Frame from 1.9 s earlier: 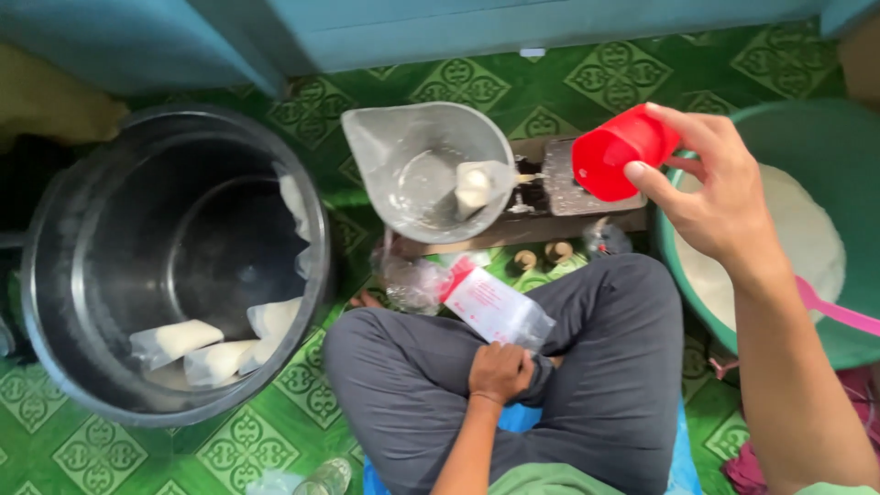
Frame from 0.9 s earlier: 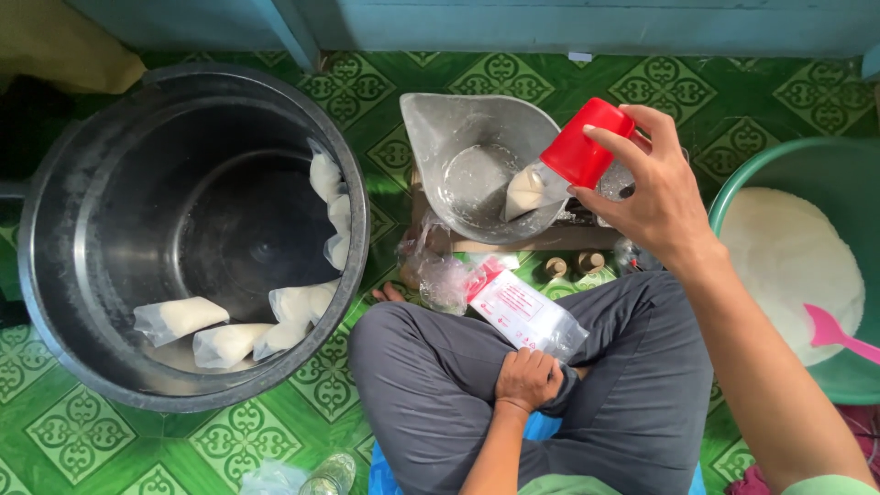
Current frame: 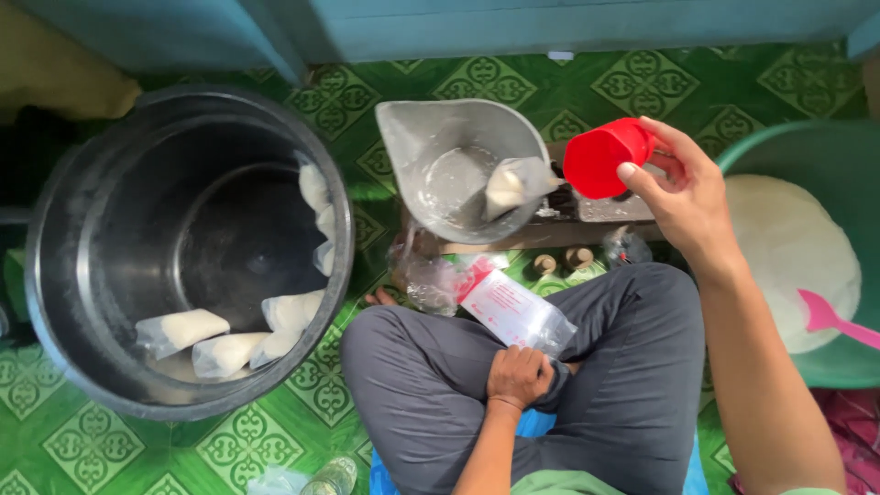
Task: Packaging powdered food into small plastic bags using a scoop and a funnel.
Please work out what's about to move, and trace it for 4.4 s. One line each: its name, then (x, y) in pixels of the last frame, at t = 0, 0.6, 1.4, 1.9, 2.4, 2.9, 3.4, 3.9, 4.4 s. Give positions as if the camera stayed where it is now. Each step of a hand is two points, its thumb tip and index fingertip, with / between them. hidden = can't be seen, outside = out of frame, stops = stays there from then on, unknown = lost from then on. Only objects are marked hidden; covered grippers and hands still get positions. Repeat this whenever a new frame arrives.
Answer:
red plastic cup: (606, 159) (782, 251) (759, 288) (780, 295) (817, 266) (739, 171) (570, 142) (534, 142) (536, 142)
right hand: (628, 174)/(641, 122) (791, 264)/(823, 242) (737, 303)/(773, 280) (783, 309)/(806, 290) (831, 287)/(858, 254) (751, 195)/(780, 137) (568, 186)/(587, 113) (532, 190)/(535, 123) (533, 190)/(539, 123)

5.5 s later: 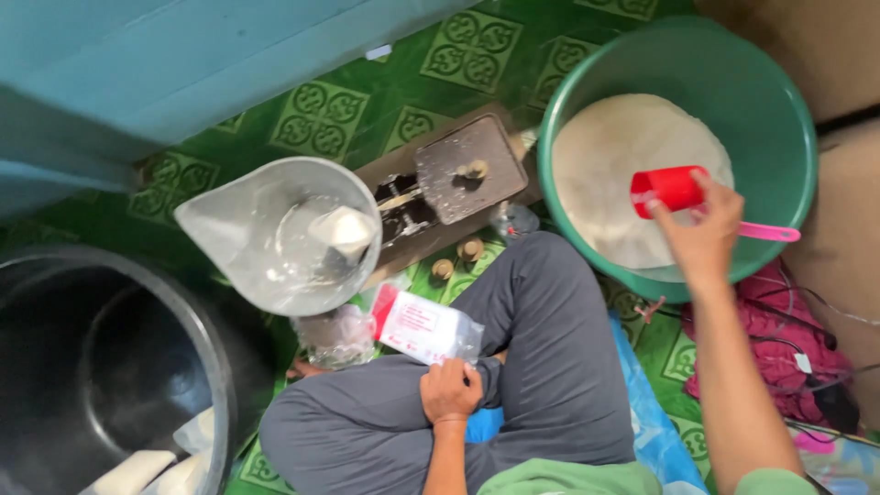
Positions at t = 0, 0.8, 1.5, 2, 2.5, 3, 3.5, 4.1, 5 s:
red plastic cup: (668, 190) (609, 203) (655, 203) (599, 166) (407, 175) (300, 208) (268, 221) (267, 225) (528, 186)
right hand: (654, 208)/(696, 173) (598, 224)/(617, 191) (668, 214)/(680, 182) (617, 181)/(623, 131) (423, 201)/(414, 131) (325, 246)/(298, 178) (301, 261)/(254, 206) (303, 264)/(253, 212) (549, 202)/(558, 155)

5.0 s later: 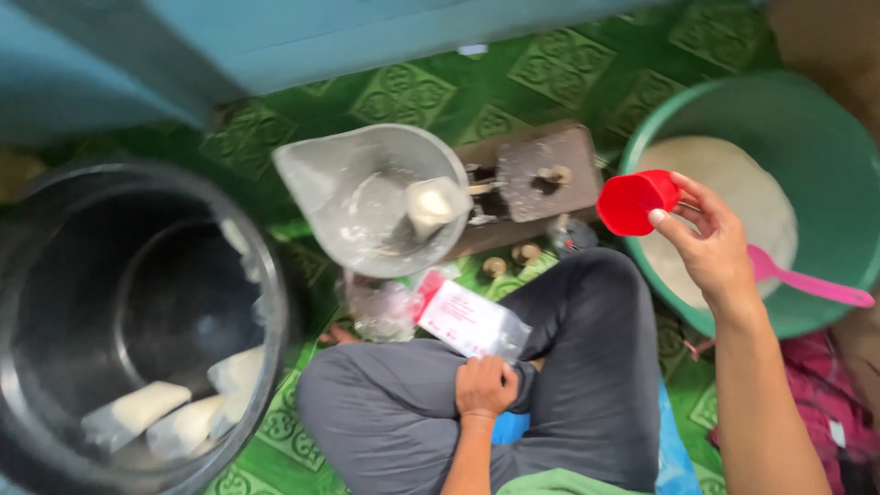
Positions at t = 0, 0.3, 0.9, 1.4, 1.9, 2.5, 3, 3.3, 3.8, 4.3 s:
red plastic cup: (637, 202) (719, 237) (682, 243) (675, 245) (686, 234) (694, 233) (702, 208) (660, 179) (502, 163) (431, 169)
right hand: (658, 221)/(672, 179) (715, 249)/(768, 228) (663, 254)/(692, 230) (660, 253)/(687, 234) (695, 237)/(706, 227) (697, 238)/(716, 220) (713, 213)/(727, 186) (674, 186)/(688, 147) (505, 189)/(514, 123) (441, 214)/(427, 144)

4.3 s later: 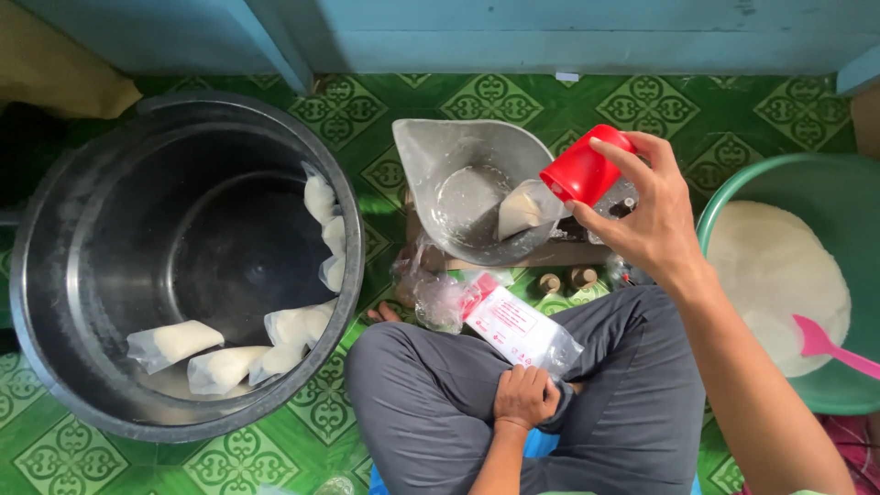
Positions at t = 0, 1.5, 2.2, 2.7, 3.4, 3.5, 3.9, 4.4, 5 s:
red plastic cup: (587, 166) (570, 165) (567, 166) (587, 177) (735, 256) (753, 268) (791, 298) (757, 310) (802, 284)
right hand: (579, 209)/(594, 143) (557, 213)/(570, 145) (556, 212)/(569, 147) (599, 198)/(613, 146) (760, 276)/(773, 241) (776, 287)/(792, 257) (802, 312)/(825, 299) (732, 326)/(768, 304) (772, 302)/(814, 273)

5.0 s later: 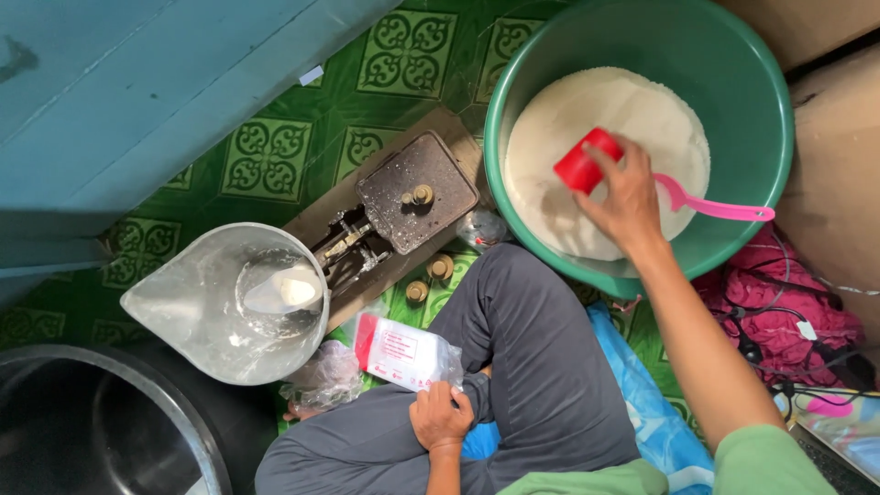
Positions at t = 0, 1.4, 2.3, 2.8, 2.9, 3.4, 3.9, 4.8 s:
red plastic cup: (587, 161) (607, 111) (554, 191) (647, 105) (652, 104) (600, 146) (563, 197) (658, 129)
right hand: (576, 195)/(587, 145) (595, 144)/(614, 97) (561, 217)/(545, 184) (631, 133)/(652, 89) (634, 129)/(663, 85) (590, 166)/(603, 130) (552, 228)/(556, 189) (649, 139)/(688, 119)

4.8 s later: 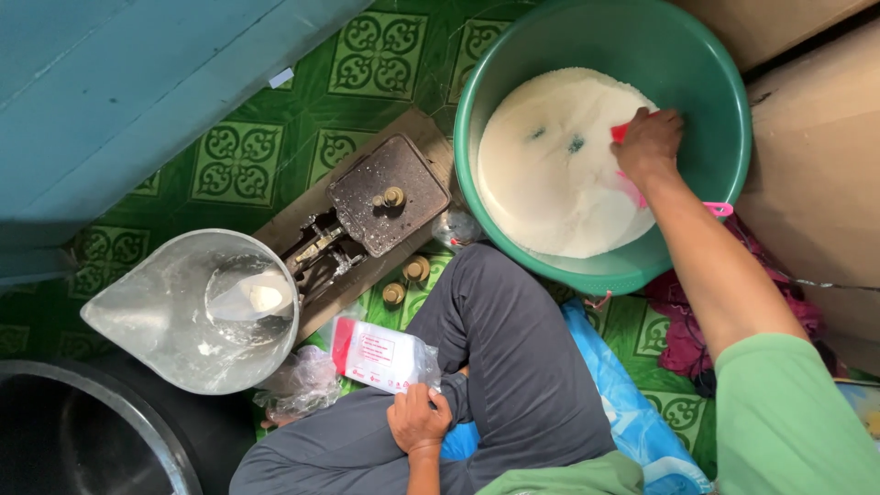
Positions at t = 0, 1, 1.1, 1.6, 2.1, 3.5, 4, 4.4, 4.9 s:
red plastic cup: (626, 133) (559, 185) (576, 167) (584, 217) (587, 208) (576, 206) (574, 204) (548, 189) (344, 226)
right hand: (617, 142)/(653, 122) (561, 220)/(555, 179) (575, 204)/(582, 157) (584, 247)/(583, 198) (593, 232)/(594, 188) (579, 215)/(590, 184) (580, 211)/(588, 178) (559, 191)/(564, 154) (354, 233)/(339, 179)

